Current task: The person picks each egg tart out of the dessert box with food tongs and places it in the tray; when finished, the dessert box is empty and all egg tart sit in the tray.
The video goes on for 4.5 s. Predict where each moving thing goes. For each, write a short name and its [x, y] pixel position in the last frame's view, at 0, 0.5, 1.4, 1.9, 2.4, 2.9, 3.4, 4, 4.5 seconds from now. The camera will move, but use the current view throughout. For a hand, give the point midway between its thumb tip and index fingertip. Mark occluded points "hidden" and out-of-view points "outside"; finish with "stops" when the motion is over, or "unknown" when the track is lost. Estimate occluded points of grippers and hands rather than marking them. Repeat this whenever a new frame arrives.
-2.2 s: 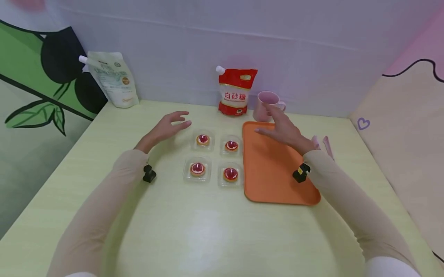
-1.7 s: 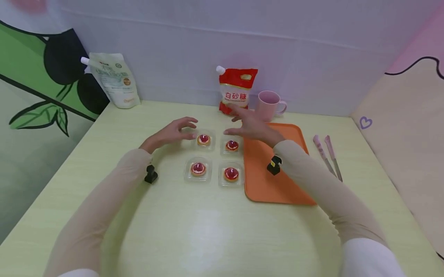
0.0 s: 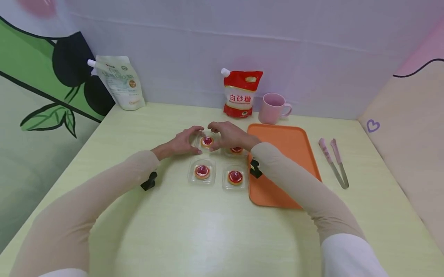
clear plastic dome lid: [207, 141] [207, 140] [208, 140] [208, 139] [206, 138] [212, 124] [207, 117] [199, 115] [195, 116]
left hand: [197, 140] [198, 141] [197, 140] [197, 141] [197, 141] [198, 141] [196, 134] [183, 110] [185, 107]
right hand: [202, 140] [203, 141] [202, 141] [202, 140] [200, 138] [205, 125] [201, 116] [197, 106] [197, 103]

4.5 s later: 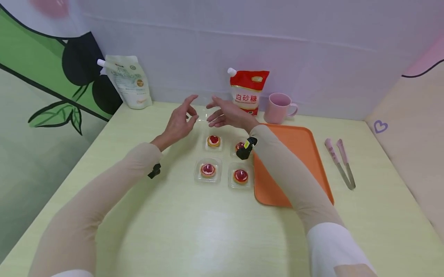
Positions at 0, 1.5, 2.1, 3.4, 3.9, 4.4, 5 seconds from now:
clear plastic dome lid: [202, 115] [198, 122] stops
left hand: [192, 106] [183, 116] [183, 126] [200, 169] stops
right hand: [203, 103] [199, 119] [202, 116] [202, 168] stops

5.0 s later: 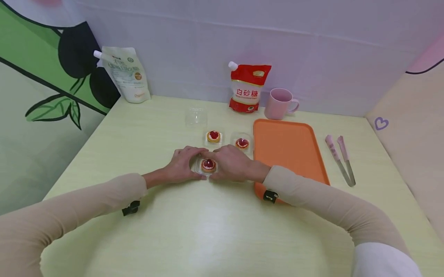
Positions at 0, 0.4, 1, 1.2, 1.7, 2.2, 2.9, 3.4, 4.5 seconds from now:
clear plastic dome lid: [208, 164] [209, 164] [209, 156] [209, 156] [209, 156] [208, 156] [220, 142] [223, 141] [202, 125]
left hand: [201, 164] [201, 165] [201, 163] [201, 163] [200, 162] [199, 162] [207, 163] [206, 164] [190, 120]
right hand: [199, 166] [198, 165] [201, 152] [201, 152] [202, 152] [201, 154] [216, 139] [220, 139] [205, 116]

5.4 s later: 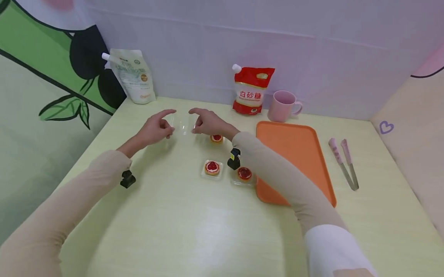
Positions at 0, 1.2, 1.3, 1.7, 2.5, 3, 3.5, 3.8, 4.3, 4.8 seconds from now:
clear plastic dome lid: [182, 125] [183, 136] stops
left hand: [170, 120] [169, 129] [168, 127] [166, 118] [233, 136] [235, 143] stops
right hand: [185, 122] [188, 128] [190, 125] [220, 115] [244, 134] [242, 141] stops

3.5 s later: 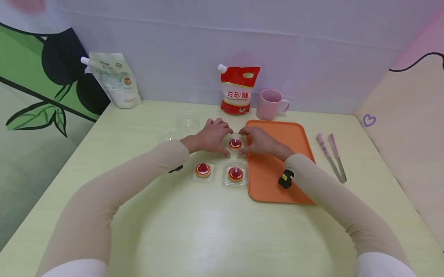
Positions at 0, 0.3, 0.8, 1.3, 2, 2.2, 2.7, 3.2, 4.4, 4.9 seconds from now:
clear plastic dome lid: [235, 143] [236, 142] [236, 142] [236, 142] [236, 141] [236, 140] [237, 138] [237, 136] [239, 120] [232, 108]
left hand: [226, 145] [226, 144] [226, 144] [226, 144] [226, 144] [227, 143] [227, 143] [229, 139] [232, 117] [226, 102]
right hand: [232, 143] [231, 143] [232, 144] [232, 143] [232, 142] [233, 141] [234, 141] [236, 136] [242, 121] [235, 105]

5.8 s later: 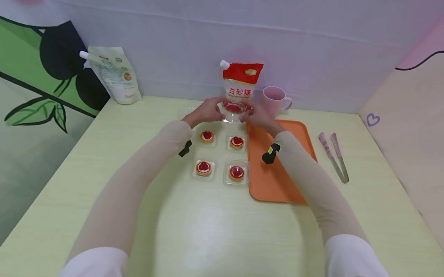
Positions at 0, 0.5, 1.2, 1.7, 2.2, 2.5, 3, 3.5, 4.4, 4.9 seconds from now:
left hand: [221, 110] [220, 114] [219, 117] [218, 111] [221, 122] [222, 149] [228, 170] stops
right hand: [233, 110] [232, 115] [231, 117] [235, 115] [241, 111] [240, 121] [237, 147] [234, 165] [233, 174] [231, 174]

